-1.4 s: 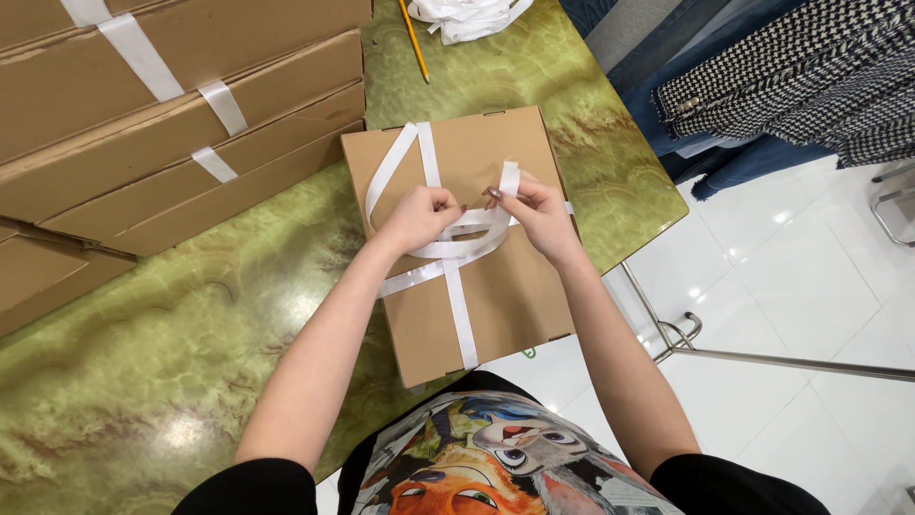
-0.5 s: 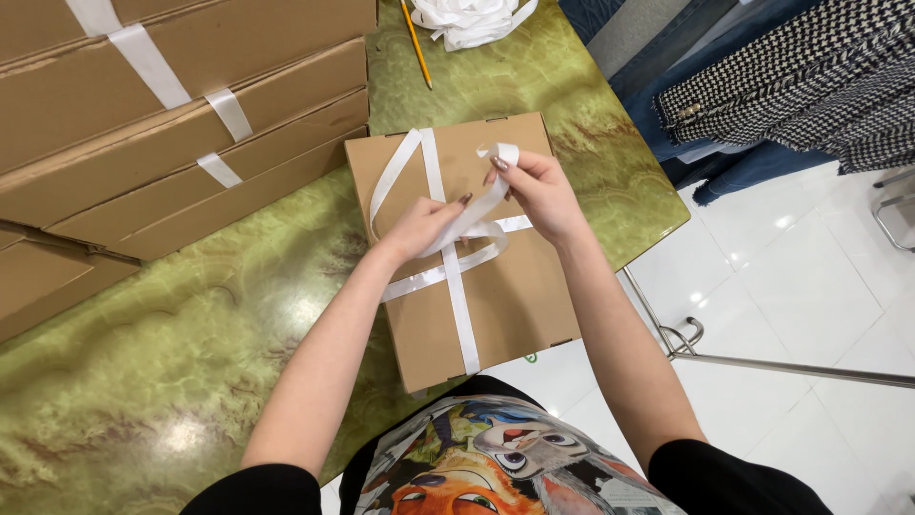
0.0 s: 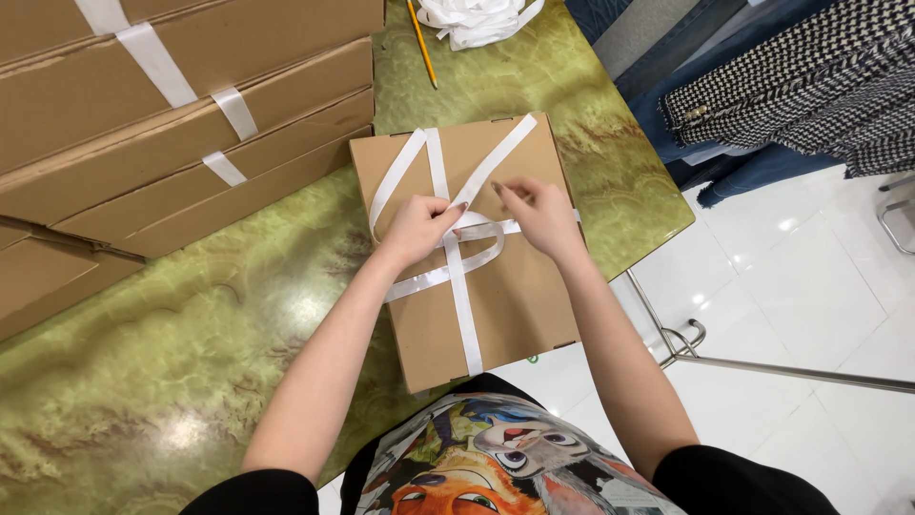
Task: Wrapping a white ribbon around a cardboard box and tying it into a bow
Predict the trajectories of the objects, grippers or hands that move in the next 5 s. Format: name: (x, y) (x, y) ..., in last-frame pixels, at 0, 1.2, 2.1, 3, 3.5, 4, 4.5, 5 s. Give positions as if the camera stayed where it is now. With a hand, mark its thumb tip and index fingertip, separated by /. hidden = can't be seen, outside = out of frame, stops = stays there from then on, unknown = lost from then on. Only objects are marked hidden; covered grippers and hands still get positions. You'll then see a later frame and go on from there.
white satin ribbon: (453, 235) (466, 238) (457, 249) (457, 257) (464, 255) stops
left hand: (463, 211)/(456, 235) (455, 226)/(448, 248) (459, 233)/(456, 236) (422, 248)/(403, 262) (377, 239)/(369, 247) (350, 235)/(343, 246) (336, 244)/(330, 254) (340, 225)/(327, 241)
right hand: (497, 193)/(496, 192) (488, 246)/(496, 261) (443, 279)/(455, 276) (540, 267)/(538, 267) (587, 263)/(586, 262) (622, 259)/(620, 256) (632, 256)/(634, 254) (543, 227)/(543, 206)

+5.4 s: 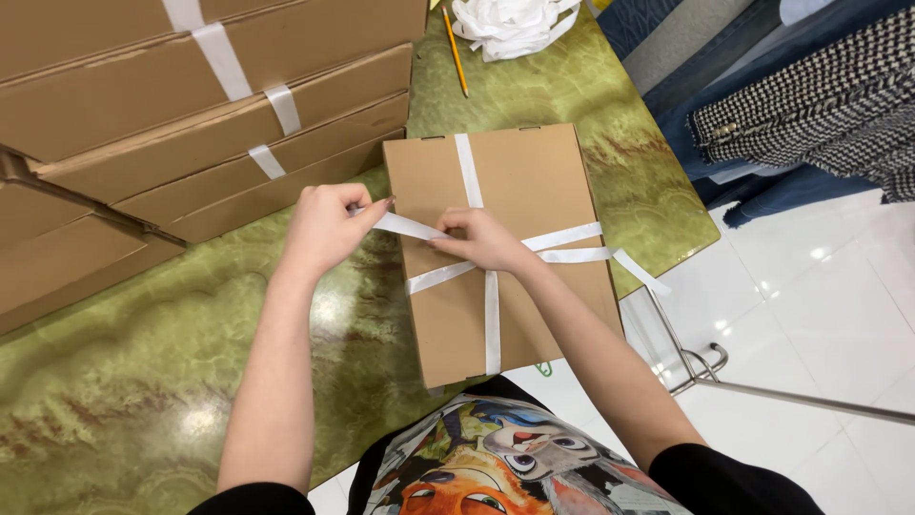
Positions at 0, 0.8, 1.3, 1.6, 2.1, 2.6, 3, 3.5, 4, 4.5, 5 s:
white satin ribbon: (483, 252) (492, 251) (497, 255) (497, 254) (504, 246) (495, 246) (496, 244) (495, 246) (495, 251) (497, 250) (501, 236)
left hand: (387, 209)/(368, 224) (492, 269)/(493, 218) (502, 240)/(503, 257) (500, 235)/(502, 256) (519, 244)/(516, 272) (498, 222)/(508, 245) (503, 212)/(523, 194) (498, 209)/(490, 185) (479, 204)/(490, 229) (471, 221)/(465, 244) (498, 231)/(513, 223)
right hand: (433, 248)/(434, 245) (488, 235)/(485, 239) (537, 265)/(535, 244) (536, 269)/(539, 262) (543, 230)/(546, 233) (517, 218)/(515, 240) (511, 232)/(507, 248) (507, 234)/(507, 242) (513, 225)/(507, 235) (517, 226)/(512, 238) (505, 235)/(504, 244)

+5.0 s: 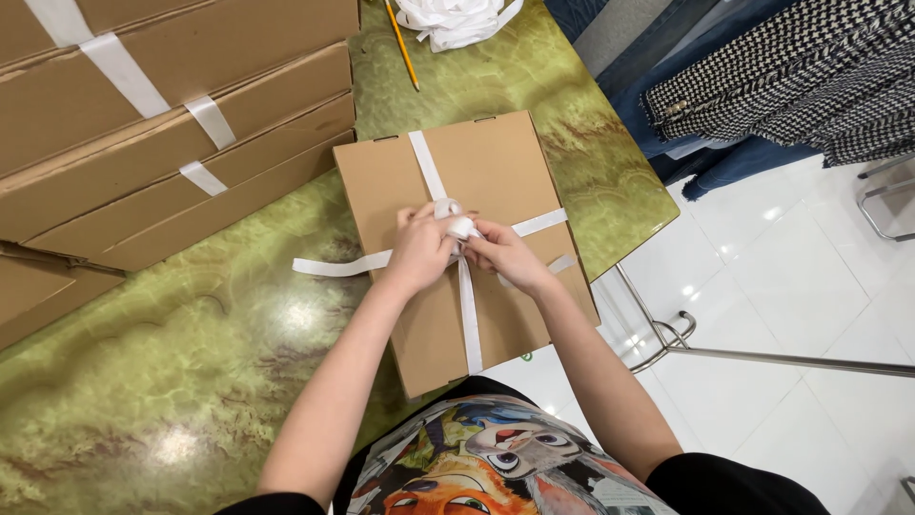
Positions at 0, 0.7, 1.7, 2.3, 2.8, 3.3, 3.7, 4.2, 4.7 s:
left hand: (457, 233)/(471, 223) (453, 239)/(457, 242) (468, 263)/(448, 262) (456, 246)/(457, 243) (462, 261)/(459, 265) (457, 252)/(450, 264) (461, 250)/(456, 262) (440, 223)/(439, 249) (409, 222)/(407, 239)
right hand: (465, 236)/(464, 245) (473, 236)/(472, 230) (482, 215)/(476, 222) (470, 234)/(469, 244) (466, 225)/(463, 228) (476, 221)/(483, 221) (468, 259)/(468, 265) (485, 259)/(487, 266) (524, 273)/(526, 279)

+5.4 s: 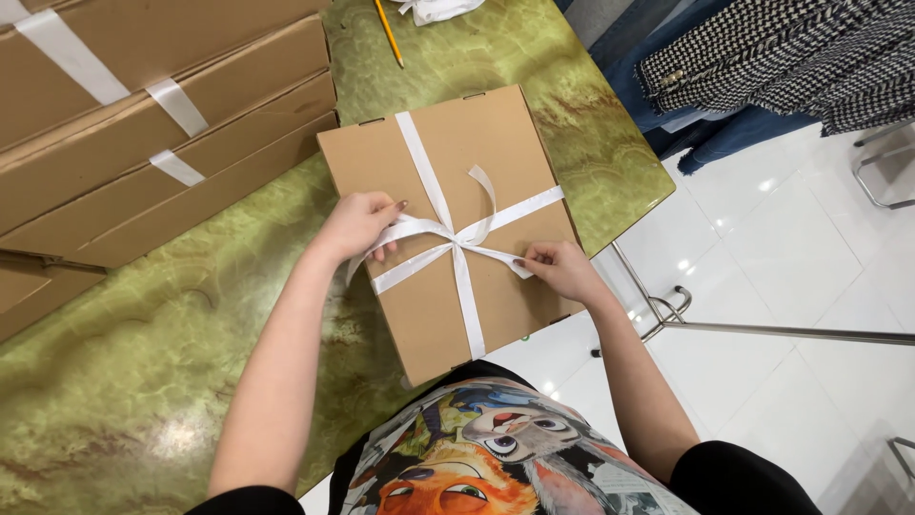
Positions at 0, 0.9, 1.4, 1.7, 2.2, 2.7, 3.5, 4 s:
left hand: (401, 210)/(401, 224) (439, 245)/(438, 204) (442, 247)/(441, 213) (441, 246)/(439, 215) (441, 248)/(440, 216) (443, 249)/(443, 216) (444, 252)/(442, 221) (444, 253)/(439, 213)
right hand: (522, 267)/(525, 272) (509, 284)/(517, 261) (517, 270)/(521, 277) (522, 268)/(527, 281) (522, 272)/(528, 282) (536, 276)/(546, 286) (507, 231)/(516, 238) (557, 173)/(565, 169)

